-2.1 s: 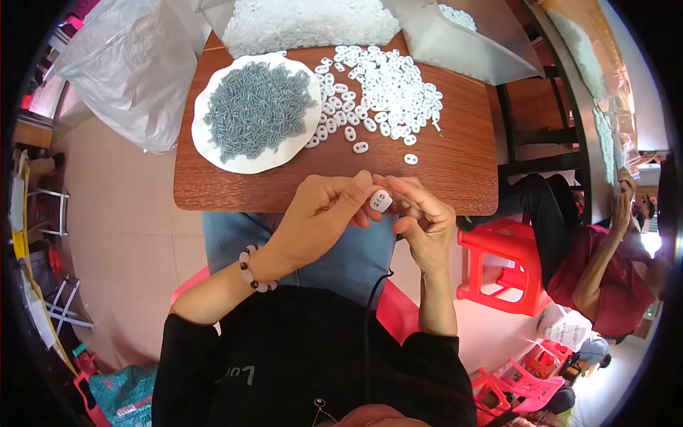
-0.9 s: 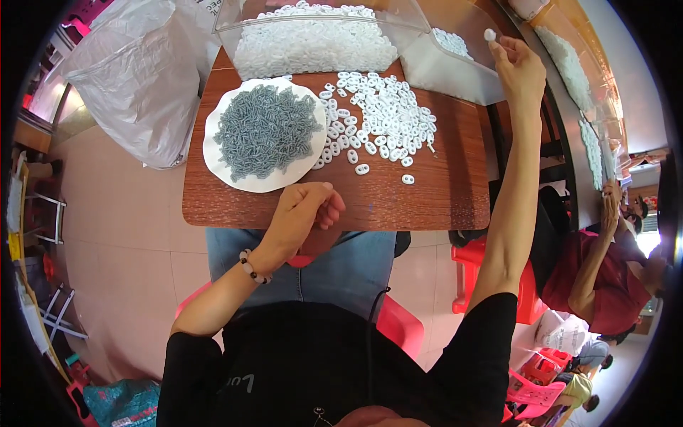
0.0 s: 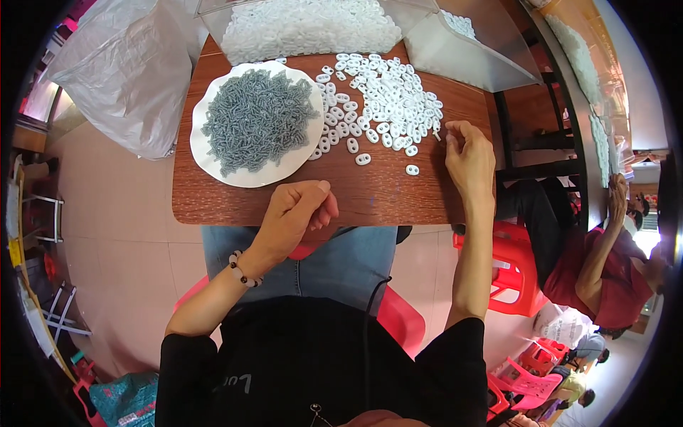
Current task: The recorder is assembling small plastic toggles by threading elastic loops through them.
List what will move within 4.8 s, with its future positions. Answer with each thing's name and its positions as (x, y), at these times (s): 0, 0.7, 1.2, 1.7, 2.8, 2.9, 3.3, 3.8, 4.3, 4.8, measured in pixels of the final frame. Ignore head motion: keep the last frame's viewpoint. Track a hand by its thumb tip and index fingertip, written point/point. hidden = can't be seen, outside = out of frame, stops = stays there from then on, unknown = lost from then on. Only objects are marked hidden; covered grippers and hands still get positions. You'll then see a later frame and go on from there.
white plastic toggle insert: hidden (435, 125) (356, 212) (352, 215) (356, 210) (357, 211) (381, 210) (376, 208) (370, 205) (334, 161)
left hand: (325, 182)/(331, 217) (326, 183)/(334, 214) (347, 212)/(358, 220) (346, 216)/(355, 226) (348, 216)/(353, 219) (348, 215)/(353, 218) (278, 159)/(272, 146) (248, 129)/(243, 125) (245, 115)/(239, 120) (271, 123)/(266, 131)
right hand: (451, 135)/(454, 126) (438, 130)/(443, 128) (364, 217)/(364, 215) (356, 224)/(358, 215) (357, 223)/(360, 210) (357, 223)/(359, 213) (382, 214)/(380, 216) (379, 211)/(377, 212) (375, 208)/(373, 210) (339, 163)/(335, 168)

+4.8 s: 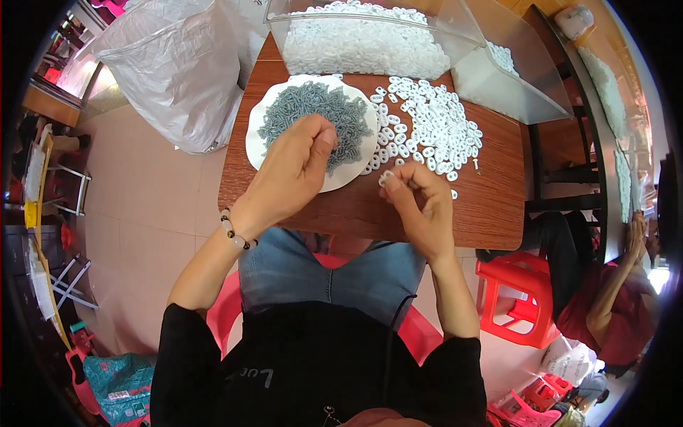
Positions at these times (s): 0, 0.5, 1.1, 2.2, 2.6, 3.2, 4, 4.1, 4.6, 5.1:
white plastic toggle insert: (385, 178) (372, 173) (354, 167) hidden hidden hidden (403, 243) stops
small grey spring: hidden hidden (347, 169) (380, 223) (385, 233) (389, 238) (394, 244) stops
left hand: (331, 135)/(325, 142) (337, 157)/(333, 151) (344, 172)/(342, 161) (374, 220)/(370, 224) (382, 230)/(379, 239) (387, 238)/(391, 246) (390, 236)/(391, 237) stops
right hand: (389, 181)/(385, 185) (391, 162)/(391, 156) (361, 168)/(357, 179) (399, 186)/(399, 179) (389, 238)/(392, 229) (399, 248)/(402, 242) (407, 244)/(408, 230) (407, 245)/(408, 231) (409, 246)/(411, 242) (407, 247)/(409, 244)

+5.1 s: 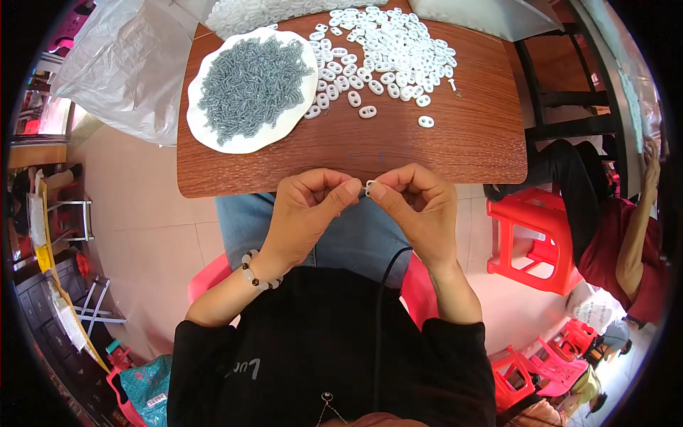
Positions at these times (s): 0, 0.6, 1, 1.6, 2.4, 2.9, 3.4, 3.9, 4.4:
white plastic toggle insert: (369, 188) (366, 189) (366, 186) (375, 178) (420, 170) (412, 179) (381, 194) (378, 191) (373, 198)
white oval two-hole toggle shell: (367, 111) (367, 111) (367, 111) (367, 111) (363, 147) (359, 175) (356, 187) (358, 186) (361, 199)
left hand: (353, 184)/(358, 187) (353, 190)/(357, 188) (353, 184)/(358, 187) (332, 167)/(341, 162) (386, 135)/(378, 129) (356, 172)/(363, 163) (345, 184)/(357, 171) (347, 187)/(356, 173) (352, 195)/(361, 185)
right hand: (375, 190)/(378, 187) (370, 193)/(373, 188) (369, 190)/(371, 185) (381, 183)/(384, 176) (426, 174)/(427, 169) (420, 181)/(420, 175) (387, 197)/(391, 193) (383, 195)/(388, 191) (372, 206)/(381, 197)

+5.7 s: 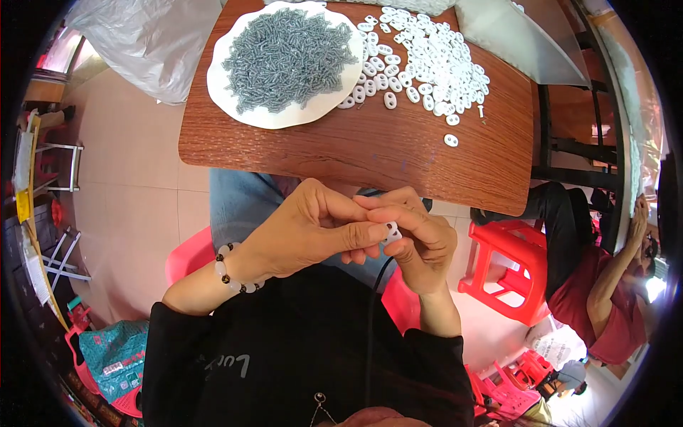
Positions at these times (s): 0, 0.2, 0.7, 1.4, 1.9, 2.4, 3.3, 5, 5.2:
white oval two-hole toggle shell: (392, 232) (392, 233) (391, 226) (396, 196) (398, 201) (402, 196) hidden hidden hidden
white plastic toggle insert: hidden hidden hidden hidden hidden hidden hidden (393, 124) (385, 179)
left hand: (382, 232)/(384, 241) (381, 231)/(386, 240) (381, 227)/(389, 235) (382, 179)/(391, 207) (387, 190)/(393, 213) (386, 183)/(395, 212) (358, 143)/(359, 175) (352, 141)/(372, 154) (370, 168)/(383, 178)
right hand: (385, 254)/(371, 211) (385, 257)/(370, 212) (385, 242)/(369, 213) (408, 219)/(384, 169) (396, 215)/(385, 179) (406, 205)/(391, 176) (415, 82)/(413, 72) (399, 123)/(399, 117) (385, 178)/(385, 171)

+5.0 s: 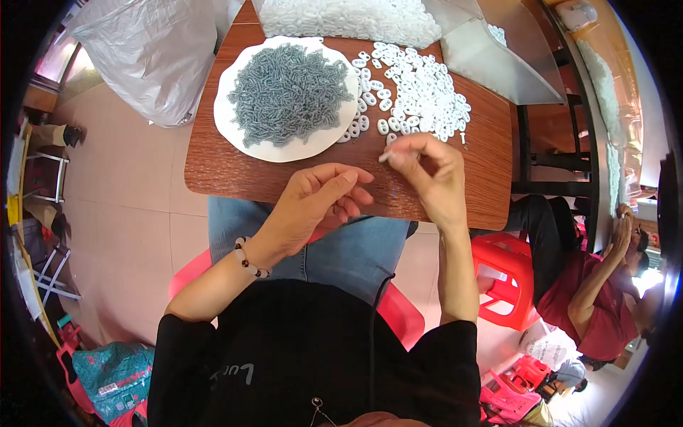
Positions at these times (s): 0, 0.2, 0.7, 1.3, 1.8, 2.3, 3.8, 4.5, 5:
white plastic toggle insert: (385, 157) (380, 208) (370, 196) (377, 199) (395, 197) (393, 196) (383, 188) (391, 186) (407, 188)
left hand: (350, 174)/(367, 185) (367, 199)/(378, 206) (364, 195)/(367, 198) (372, 199)/(373, 203) (357, 150)/(351, 147) (359, 157)/(351, 145) (376, 135)/(369, 131) (375, 136)/(371, 133) (382, 160)/(379, 159)
right hand: (390, 156)/(390, 150) (380, 206)/(380, 200) (372, 207)/(376, 196) (377, 208)/(381, 204) (400, 200)/(400, 199) (399, 199)/(398, 199) (389, 192)/(391, 192) (397, 187)/(395, 190) (412, 185)/(406, 181)

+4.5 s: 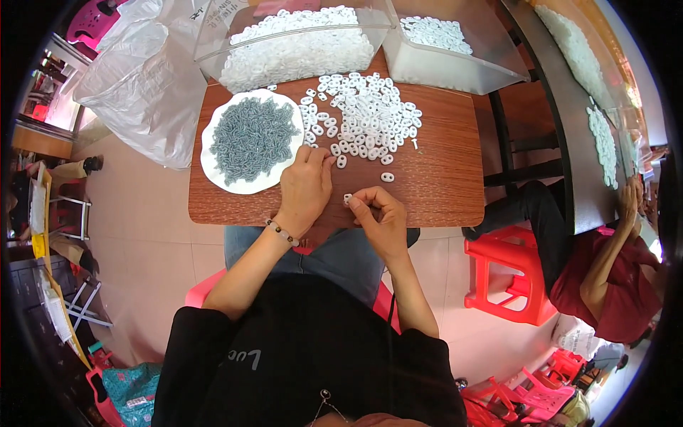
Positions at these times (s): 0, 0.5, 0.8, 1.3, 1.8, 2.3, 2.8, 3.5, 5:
white plastic toggle insert: (348, 200) (359, 200) hidden hidden hidden (314, 199) (326, 201) (319, 203) (317, 202)
small grey spring: hidden hidden hidden hidden hidden (300, 198) (319, 201) (313, 205) (310, 205)
left hand: (330, 159)/(327, 157) (334, 179)/(331, 178) (325, 191)/(321, 194) (320, 196)/(323, 209) (314, 205)/(326, 209) (291, 198)/(299, 200) (311, 200)/(316, 203) (304, 205)/(307, 209) (298, 200)/(311, 208)
right hand: (352, 200)/(353, 203) (363, 196)/(358, 193) (343, 205)/(335, 199) (332, 203)/(330, 202) (330, 209)/(327, 206) (322, 197)/(322, 190) (331, 201)/(331, 196) (324, 205)/(326, 199) (323, 204)/(323, 198)

